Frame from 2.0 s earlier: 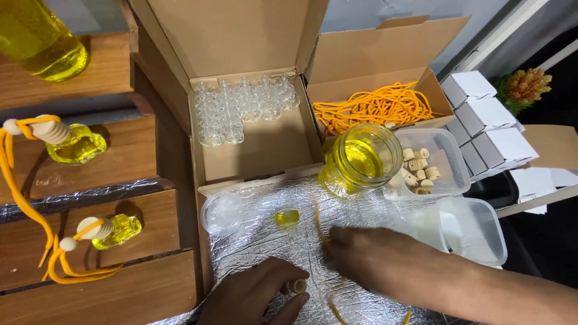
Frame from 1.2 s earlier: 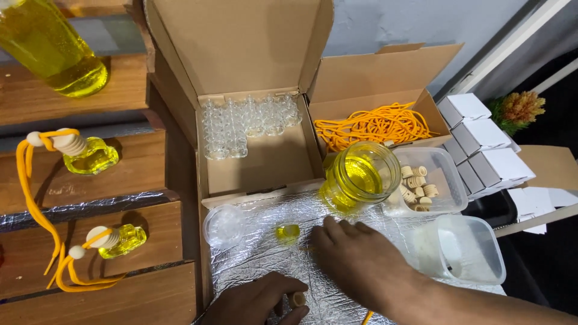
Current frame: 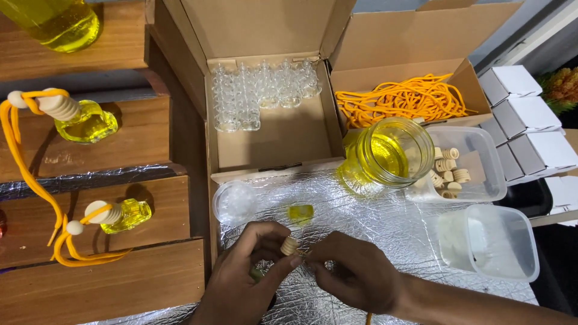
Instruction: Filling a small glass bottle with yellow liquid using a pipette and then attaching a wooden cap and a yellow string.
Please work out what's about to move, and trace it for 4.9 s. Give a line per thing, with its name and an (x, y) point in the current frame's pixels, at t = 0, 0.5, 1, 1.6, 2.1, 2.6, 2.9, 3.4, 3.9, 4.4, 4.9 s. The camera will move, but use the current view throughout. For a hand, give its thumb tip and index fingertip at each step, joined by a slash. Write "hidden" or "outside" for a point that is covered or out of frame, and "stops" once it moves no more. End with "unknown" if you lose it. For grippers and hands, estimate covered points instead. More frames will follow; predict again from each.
ribbed wooden cap: (289, 246) (288, 250) (295, 264) (293, 256) (297, 262) (297, 264) (297, 260) (301, 264) (294, 259) (296, 256) (304, 257)
left hand: (298, 258)/(288, 238) (300, 261)/(291, 247) (304, 272)/(299, 265) (305, 266)/(293, 254) (309, 274)/(298, 260) (308, 274)/(300, 260) (305, 271)/(297, 260) (306, 275)/(303, 264) (305, 273)/(293, 262) (301, 267)/(294, 254) (292, 254)/(293, 257)
right hand: (310, 268)/(308, 260) (312, 265)/(309, 260) (311, 271)/(305, 267) (308, 259)/(302, 249) (308, 257)/(306, 252) (308, 262)/(302, 259) (311, 261)/(305, 255) (309, 263)/(309, 264) (307, 265)/(295, 250) (303, 273)/(297, 253) (311, 269)/(305, 250)

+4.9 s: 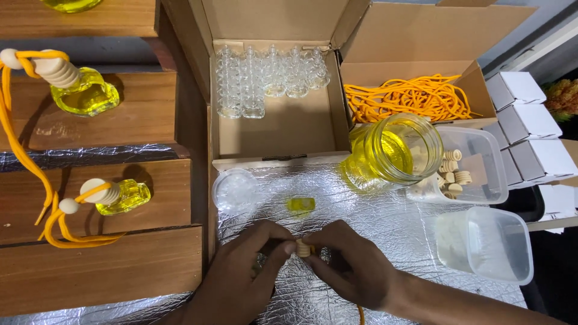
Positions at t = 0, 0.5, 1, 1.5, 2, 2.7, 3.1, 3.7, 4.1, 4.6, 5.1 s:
ribbed wooden cap: (303, 249) (307, 253) (306, 260) (310, 247) (321, 224) (334, 215) (319, 249) (315, 283) (320, 282) (312, 279) (328, 273)
yellow string: (360, 314) (293, 249) (298, 255) (291, 245) (301, 242) (319, 244) (302, 300) (301, 322) (299, 322) (301, 321) outside
left hand: (291, 246)/(292, 248) (281, 250)/(281, 250) (289, 251)/(290, 257) (293, 247)/(298, 237) (285, 261)/(316, 215) (301, 301)/(317, 264) (302, 279)/(307, 258) (300, 290)/(307, 284) (308, 296)/(315, 290) (307, 289)/(312, 289) (315, 282)/(310, 285)
right hand: (309, 261)/(304, 242) (303, 263)/(303, 251) (305, 267)/(304, 255) (307, 257)/(309, 243) (320, 236)/(323, 220) (334, 227)/(338, 210) (314, 257)/(321, 240) (349, 305)/(334, 282) (340, 272)/(324, 277) (324, 279)/(310, 282) (318, 305)/(338, 309)

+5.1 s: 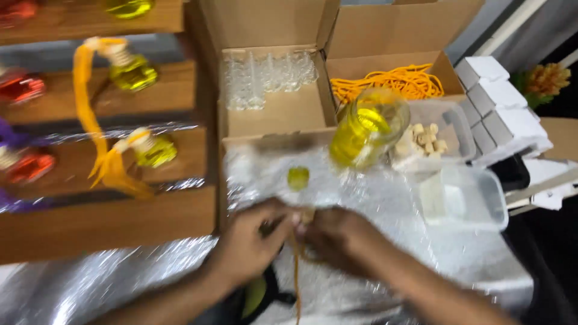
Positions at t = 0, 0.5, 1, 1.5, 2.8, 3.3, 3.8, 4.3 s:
ribbed wooden cap: (305, 215) (296, 207) (289, 214) (286, 209) (273, 203) (294, 207) (281, 197) (278, 186)
yellow string: (297, 266) (290, 250) (293, 246) (296, 244) (286, 229) (302, 236) (287, 225) (291, 196)
left hand: (293, 217)/(292, 224) (286, 222)/(286, 224) (285, 213)/(287, 216) (279, 213)/(283, 217) (273, 212)/(269, 218) (292, 218)/(288, 216) (275, 208)/(269, 208) (269, 199)/(270, 196)
right hand: (299, 242)/(317, 246) (308, 212)/(307, 213) (301, 211)/(293, 221) (300, 210)/(292, 214) (312, 192)/(308, 195) (324, 182)/(313, 187) (313, 211)/(307, 208) (299, 185)/(294, 183)

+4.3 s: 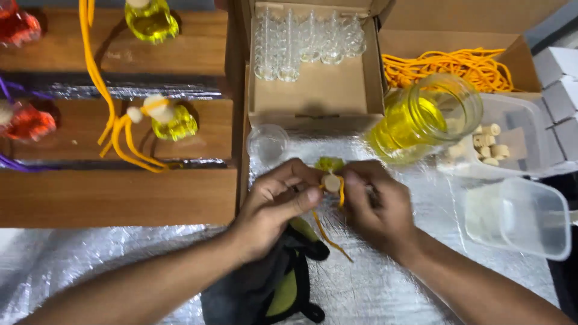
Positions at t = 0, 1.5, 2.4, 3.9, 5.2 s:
ribbed wooden cap: (331, 183) (329, 187) (330, 187) (357, 164) (351, 164)
yellow string: (341, 195) (323, 218) (326, 234) (347, 200) (356, 228)
black and green cloth: (262, 284) (262, 284) (262, 284) (262, 284) (92, 305)
left hand: (318, 197)/(318, 192) (318, 185)/(325, 179) (324, 181)/(326, 188) (345, 224)/(350, 242) (233, 305)/(244, 287)
right hand: (350, 181)/(342, 176) (332, 191)/(334, 194) (343, 176)/(339, 185) (359, 158)/(351, 167) (359, 161)/(355, 163)

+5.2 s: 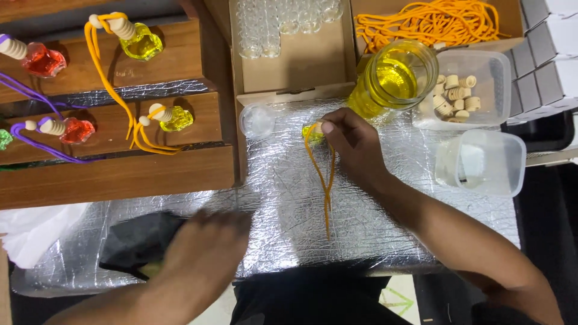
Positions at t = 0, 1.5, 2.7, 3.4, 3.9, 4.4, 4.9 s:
ribbed wooden cap: (320, 129) (315, 137) (325, 125) (326, 119) (323, 121) (322, 121) (328, 124)
yellow string: (325, 181) (314, 162) (322, 159) (323, 167) (319, 170) (318, 171) (314, 161)
black and green cloth: (144, 244) (137, 214) stops
left hand: (237, 240)/(245, 228) (293, 127)/(311, 119) (323, 177)/(338, 183) (323, 216)/(330, 225) (315, 232)/(315, 242) (318, 237)/(314, 247) (323, 178)/(333, 176)
right hand: (325, 126)/(324, 127) (319, 137)/(313, 132) (329, 119)/(322, 115) (328, 118)/(328, 114) (327, 119)/(329, 118) (324, 120)/(328, 120) (331, 121)/(331, 118)

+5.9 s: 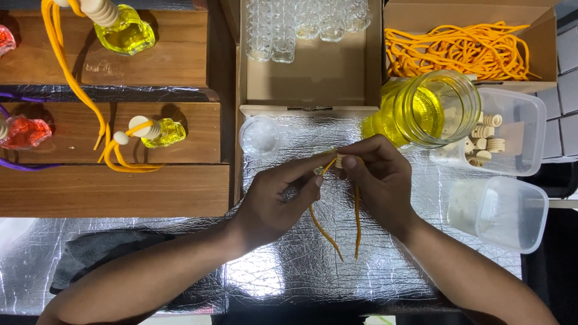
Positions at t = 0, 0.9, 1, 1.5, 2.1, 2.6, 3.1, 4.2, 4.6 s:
ribbed wooden cap: (341, 162) (351, 167) (354, 162) (355, 151) (352, 150) (350, 154) (351, 151) (349, 166) (336, 165)
yellow string: (316, 215) (327, 200) (325, 198) (346, 201) (342, 206) (337, 210) (338, 210) (335, 203) (331, 204)
small glass bottle of yellow liquid: (323, 153) (323, 153) (323, 153) (323, 153) (323, 153) (323, 153) (323, 153) (323, 163) (328, 173)
left hand: (314, 182)/(332, 157) (313, 183)/(340, 155) (317, 185)/(341, 157) (343, 253)/(347, 258) (335, 275)/(334, 278) (324, 290)/(314, 294) (334, 282)/(322, 288) (317, 176)/(327, 156) (319, 181)/(332, 163)
right hand: (346, 160)/(341, 151) (361, 166)/(346, 153) (362, 160)/(348, 148) (363, 149)/(354, 140) (359, 150)/(353, 140) (359, 151)/(352, 143) (360, 150)/(352, 142) (354, 175)/(344, 158) (344, 171)/(332, 154)

